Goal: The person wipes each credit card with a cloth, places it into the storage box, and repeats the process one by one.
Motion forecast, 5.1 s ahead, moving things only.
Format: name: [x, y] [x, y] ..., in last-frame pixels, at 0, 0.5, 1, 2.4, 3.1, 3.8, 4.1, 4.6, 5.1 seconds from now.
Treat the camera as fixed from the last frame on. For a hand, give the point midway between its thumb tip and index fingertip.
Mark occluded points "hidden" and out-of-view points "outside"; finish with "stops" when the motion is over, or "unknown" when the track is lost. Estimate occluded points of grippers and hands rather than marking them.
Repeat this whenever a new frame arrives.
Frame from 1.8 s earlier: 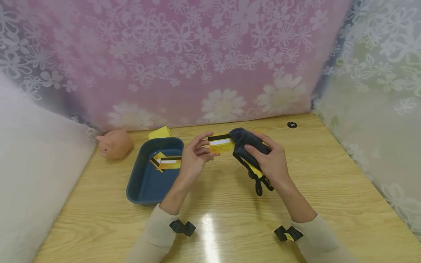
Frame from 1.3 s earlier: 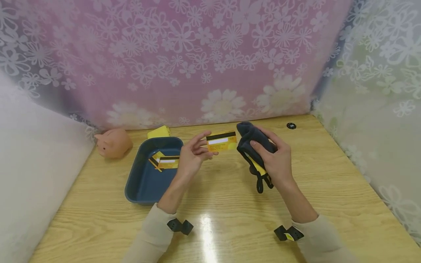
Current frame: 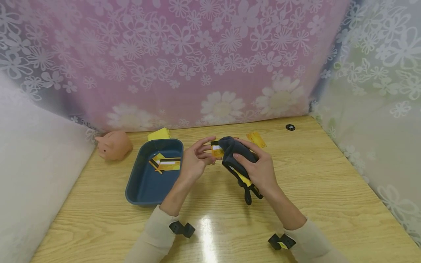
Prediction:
dark gray and yellow cloth: [239, 161] [258, 152] [254, 152] [249, 157] [273, 162] [285, 168] [287, 168] [295, 162] [302, 160]
yellow credit card: [220, 148] [220, 144] [223, 145] [220, 149] [169, 150] [168, 164] [163, 165] stops
left hand: [220, 148] [215, 145] [217, 146] [215, 148] [164, 150] [162, 162] [166, 156] [219, 135] [250, 138]
right hand: [239, 147] [258, 136] [255, 136] [249, 141] [273, 146] [286, 151] [289, 151] [298, 146] [305, 145]

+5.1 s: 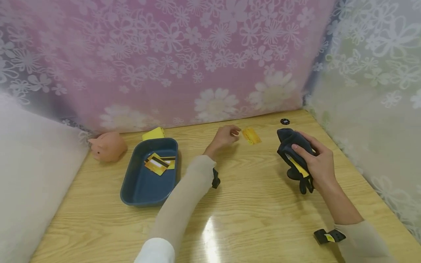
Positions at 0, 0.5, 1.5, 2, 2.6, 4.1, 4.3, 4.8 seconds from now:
dark gray and yellow cloth: [296, 154] [297, 155] [295, 158] [276, 160] [249, 164] [249, 145] [251, 142] [224, 159]
yellow credit card: [251, 136] [247, 137] [242, 144] [239, 158] [220, 155] [205, 146] [202, 144] [206, 146]
left hand: [244, 134] [245, 139] [241, 144] [239, 154] [225, 149] [208, 143] [206, 142] [211, 144]
right hand: [298, 138] [299, 140] [297, 142] [278, 144] [248, 148] [246, 129] [249, 126] [223, 144]

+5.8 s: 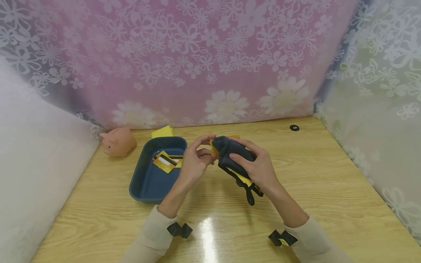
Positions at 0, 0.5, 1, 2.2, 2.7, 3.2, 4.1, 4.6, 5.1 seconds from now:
dark gray and yellow cloth: [236, 161] [251, 152] [255, 149] [235, 162] [248, 153] [256, 147] [255, 148] [254, 148] [238, 158]
yellow credit card: [222, 145] [219, 142] [219, 141] [222, 145] [219, 143] [214, 141] [220, 147] [219, 140] [218, 145]
left hand: [220, 146] [214, 142] [215, 142] [221, 146] [216, 143] [209, 139] [214, 146] [215, 141] [219, 144]
right hand: [234, 147] [250, 136] [256, 132] [234, 147] [248, 137] [257, 131] [257, 132] [255, 132] [237, 144]

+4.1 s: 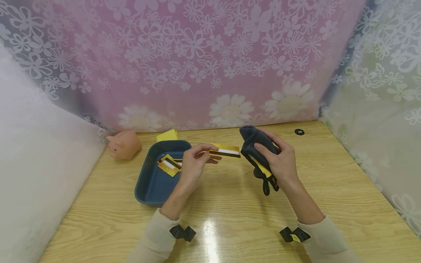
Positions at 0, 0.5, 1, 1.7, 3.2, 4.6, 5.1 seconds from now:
dark gray and yellow cloth: [260, 152] [259, 152] [243, 163] [238, 170] [237, 169] [271, 162] [245, 169]
yellow credit card: [225, 150] [224, 144] [223, 149] [234, 148] [235, 146] [225, 149] [223, 153]
left hand: [219, 150] [220, 145] [224, 148] [228, 154] [228, 151] [219, 151] [224, 152]
right hand: [262, 136] [260, 136] [242, 148] [237, 156] [236, 155] [270, 146] [244, 154]

